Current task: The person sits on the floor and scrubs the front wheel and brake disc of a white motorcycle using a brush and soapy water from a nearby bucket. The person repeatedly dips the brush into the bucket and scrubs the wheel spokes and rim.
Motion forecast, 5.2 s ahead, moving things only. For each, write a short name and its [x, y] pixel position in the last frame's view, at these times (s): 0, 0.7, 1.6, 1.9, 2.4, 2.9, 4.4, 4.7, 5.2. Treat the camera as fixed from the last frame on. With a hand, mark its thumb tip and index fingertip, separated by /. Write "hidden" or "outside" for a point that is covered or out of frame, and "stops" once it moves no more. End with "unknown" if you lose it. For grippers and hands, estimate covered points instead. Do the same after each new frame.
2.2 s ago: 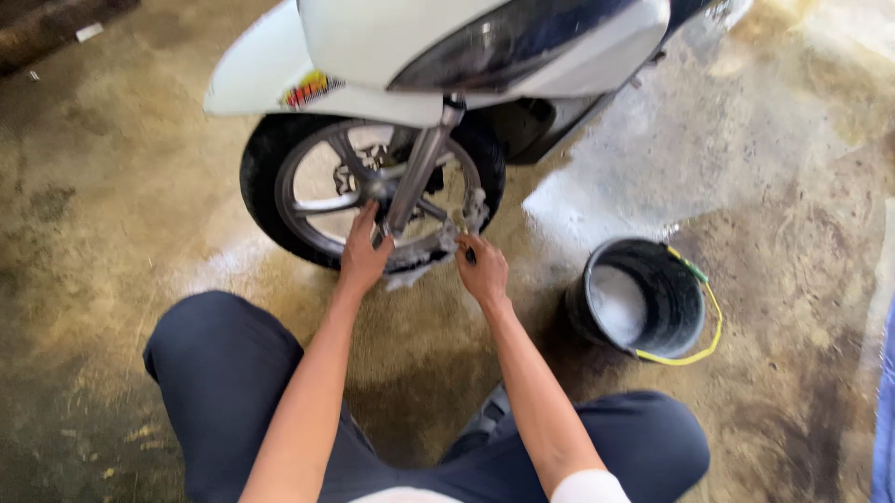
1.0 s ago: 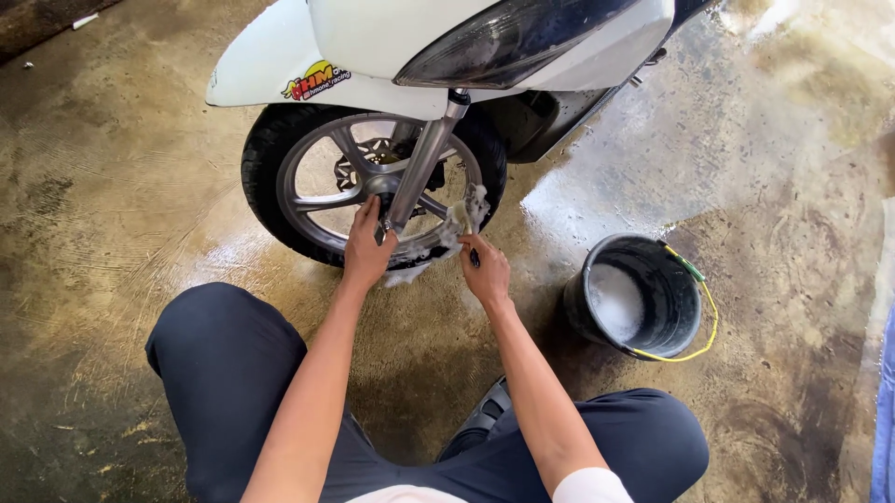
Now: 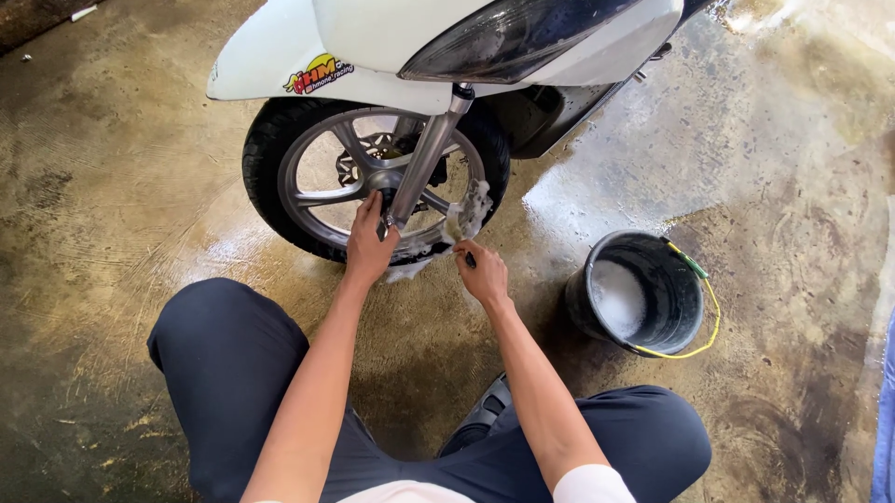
small scrub brush with black handle: [460, 243] [469, 235] [469, 233] [465, 237] [470, 236] [466, 240] [476, 227] stops
right hand: [462, 256]/[454, 251] [465, 247]/[459, 237] [466, 244]/[460, 235] [463, 249]/[456, 239] [469, 247]/[463, 239] [465, 251]/[460, 243] [473, 237]/[468, 229] [473, 238]/[467, 231] [478, 235]/[472, 225]

